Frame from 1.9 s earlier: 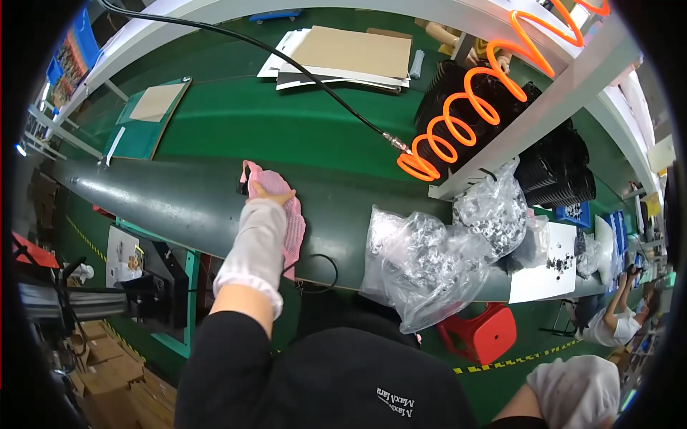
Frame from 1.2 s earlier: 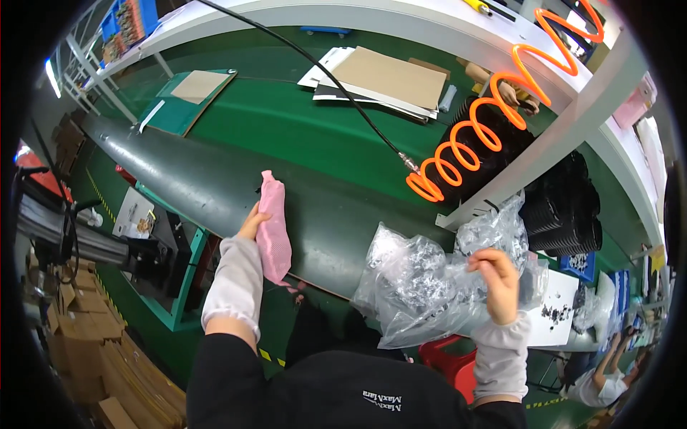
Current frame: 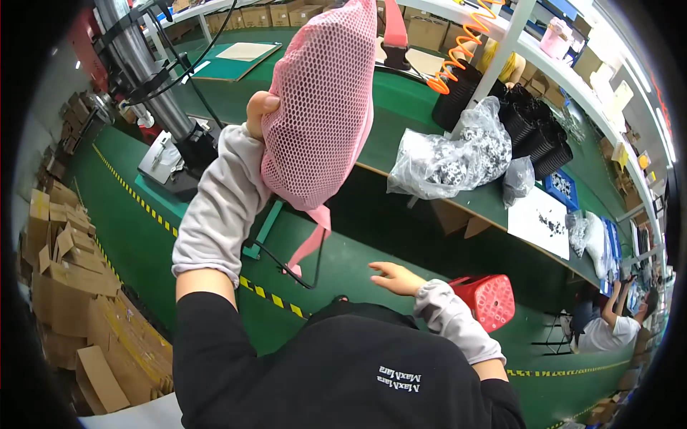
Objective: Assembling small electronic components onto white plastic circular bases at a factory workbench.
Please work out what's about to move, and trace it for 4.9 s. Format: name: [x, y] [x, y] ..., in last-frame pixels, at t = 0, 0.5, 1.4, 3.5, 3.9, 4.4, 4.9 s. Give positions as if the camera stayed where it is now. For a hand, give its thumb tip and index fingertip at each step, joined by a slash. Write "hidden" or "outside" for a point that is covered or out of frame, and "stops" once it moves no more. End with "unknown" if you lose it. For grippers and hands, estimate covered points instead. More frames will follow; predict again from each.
pink mesh waist bag: [320, 107] [411, 181] [521, 282] [331, 295] [341, 377] [372, 386] hidden
left hand: [277, 98]/[321, 81] [385, 130]/[411, 131] [492, 279]/[546, 260] [324, 315]/[330, 266] [358, 371]/[351, 361] [394, 360]/[389, 364] [393, 354]/[391, 361]
right hand: [375, 279]/[373, 264] [461, 288]/[472, 255] [535, 271]/[518, 241] [476, 319]/[472, 310] [456, 394]/[458, 394] outside outside

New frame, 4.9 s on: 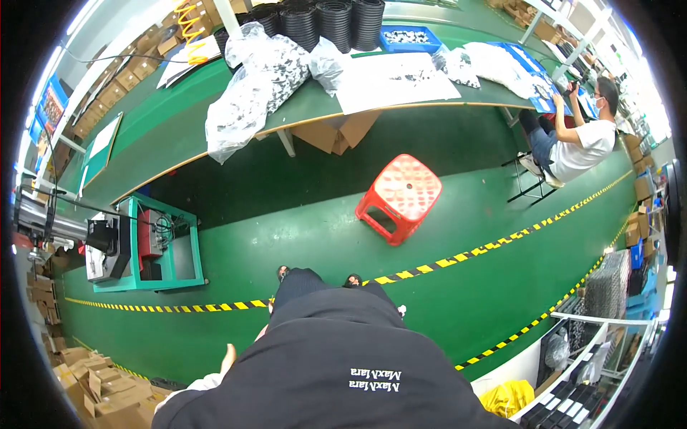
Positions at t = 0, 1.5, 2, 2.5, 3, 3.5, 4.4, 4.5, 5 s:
pink mesh waist bag: hidden [303, 257] [372, 211] [371, 146] [364, 145] [368, 148] [366, 170] [364, 166] [385, 165]
left hand: [246, 294]/[256, 302] [318, 214]/[334, 243] [380, 199]/[380, 208] [371, 147]/[365, 149] [395, 145]/[392, 152] [399, 129]/[397, 136] [377, 158]/[380, 170] [365, 151]/[381, 165] [382, 157]/[371, 158]
right hand: [437, 358]/[438, 359] [464, 296]/[455, 288] [436, 247]/[432, 241] [406, 194]/[427, 194] [387, 179]/[407, 176] [390, 193]/[408, 191] [398, 213]/[415, 213] [399, 214]/[415, 215] [407, 218]/[421, 218]

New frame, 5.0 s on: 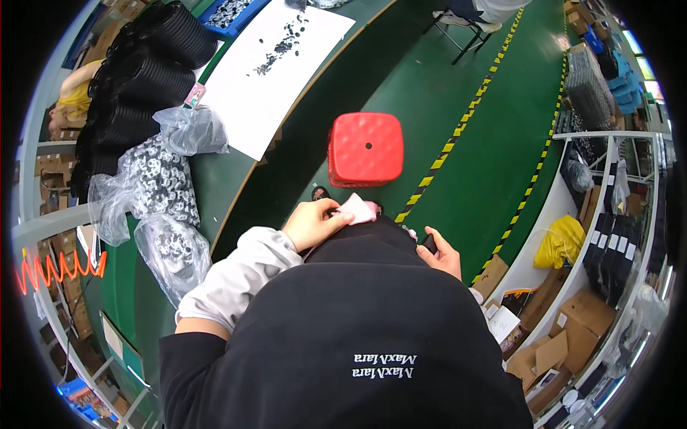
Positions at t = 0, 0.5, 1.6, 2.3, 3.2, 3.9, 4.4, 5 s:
pink mesh waist bag: [356, 211] [366, 219] [370, 224] [359, 238] [374, 250] [395, 250] [398, 227] hidden
left hand: [352, 218]/[337, 214] [354, 224]/[344, 219] [359, 206]/[371, 216] [349, 221]/[353, 225] [424, 221]/[402, 260] [413, 203]/[414, 246] [381, 242]/[386, 227] [76, 152]/[129, 49]
right hand: [418, 250]/[426, 230] [423, 247]/[432, 228] [419, 249]/[427, 228] [421, 251]/[428, 230] [427, 256]/[423, 235] [408, 260]/[407, 241] [408, 244]/[393, 225] [344, 112]/[343, 105]

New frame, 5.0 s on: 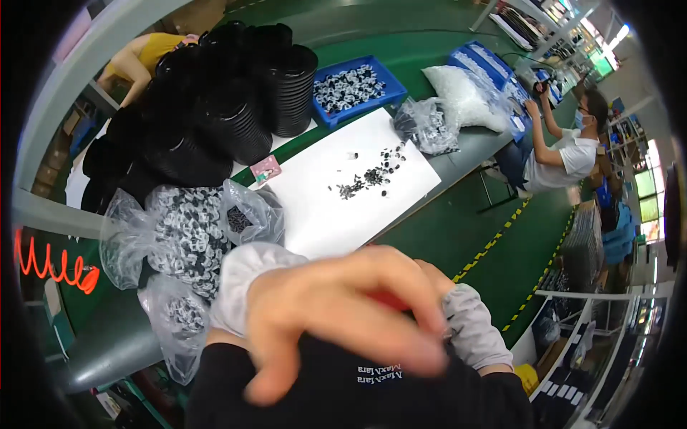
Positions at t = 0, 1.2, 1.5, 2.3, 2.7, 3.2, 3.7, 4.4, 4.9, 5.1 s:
left hand: [239, 398]/[427, 350] [361, 374]/[366, 361] [334, 307]/[337, 295] [367, 185]/[365, 180] [349, 165]/[352, 168] [309, 169]/[305, 168] [218, 205]/[212, 203] [229, 227]/[218, 226] [250, 179]/[245, 173] [336, 172]/[332, 168]
right hand: [402, 279]/[401, 267] [507, 168]/[520, 141] [468, 163]/[484, 137] [384, 201]/[380, 195] [355, 171]/[352, 164] [368, 171]/[366, 167] [363, 166]/[362, 159] stops

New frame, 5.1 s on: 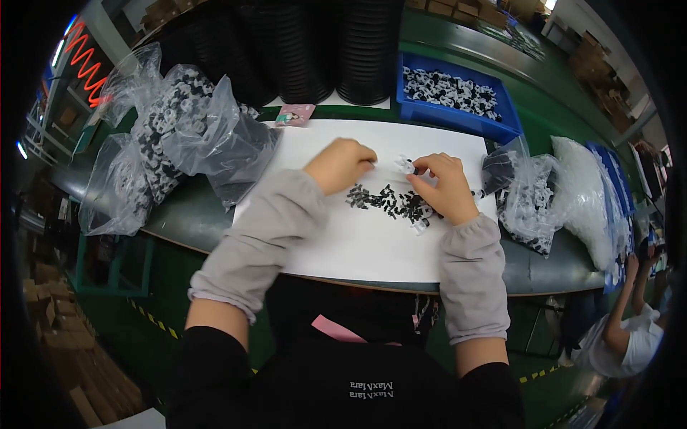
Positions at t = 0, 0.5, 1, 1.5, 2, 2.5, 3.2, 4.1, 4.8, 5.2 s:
white plastic clip with black roller: hidden [382, 162] [392, 153] [353, 132] [373, 147] [389, 150] [401, 173] [391, 164] [371, 147] [390, 169]
left hand: [371, 165]/[373, 160] [382, 167]/[385, 156] [387, 154]/[392, 153] [347, 128]/[355, 128] [365, 144]/[364, 145] [384, 151]/[393, 143] [383, 166]/[399, 174] [381, 166]/[387, 168] [359, 141]/[374, 149] [381, 167]/[393, 172]
right hand: [412, 180]/[417, 171] [412, 178]/[416, 164] [410, 175]/[411, 163] [383, 175]/[384, 174] [400, 174]/[403, 169] [416, 172]/[416, 163] [410, 182]/[409, 173] [404, 195]/[390, 170] [393, 216]/[394, 211] [410, 184]/[406, 175]

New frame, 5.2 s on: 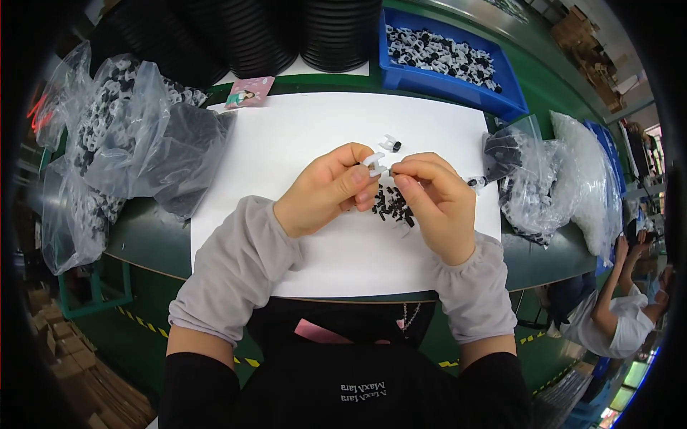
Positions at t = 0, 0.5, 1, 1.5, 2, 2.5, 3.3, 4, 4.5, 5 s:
white plastic clip with black roller: [375, 164] [384, 174] [392, 182] hidden hidden hidden hidden hidden hidden hidden
white plastic clip with black roller: [391, 144] [391, 144] [391, 144] [391, 144] [389, 136] [370, 133] [330, 129] [360, 150] [380, 150] [368, 146]
left hand: [363, 165]/[377, 167] [382, 191]/[383, 183] [384, 199]/[381, 179] [335, 122]/[343, 117] [356, 146]/[358, 142] [361, 157]/[378, 135] [334, 116]/[339, 107] [351, 128]/[362, 151] [363, 148]/[380, 155] [351, 145]/[365, 146]
right hand: [401, 181]/[395, 170] [397, 192]/[416, 179] [402, 192]/[419, 183] [456, 75]/[454, 77] [399, 154]/[401, 142] [390, 148]/[384, 136] [379, 167]/[374, 161] [382, 164]/[380, 153] [389, 165]/[391, 155] [378, 184]/[371, 157]

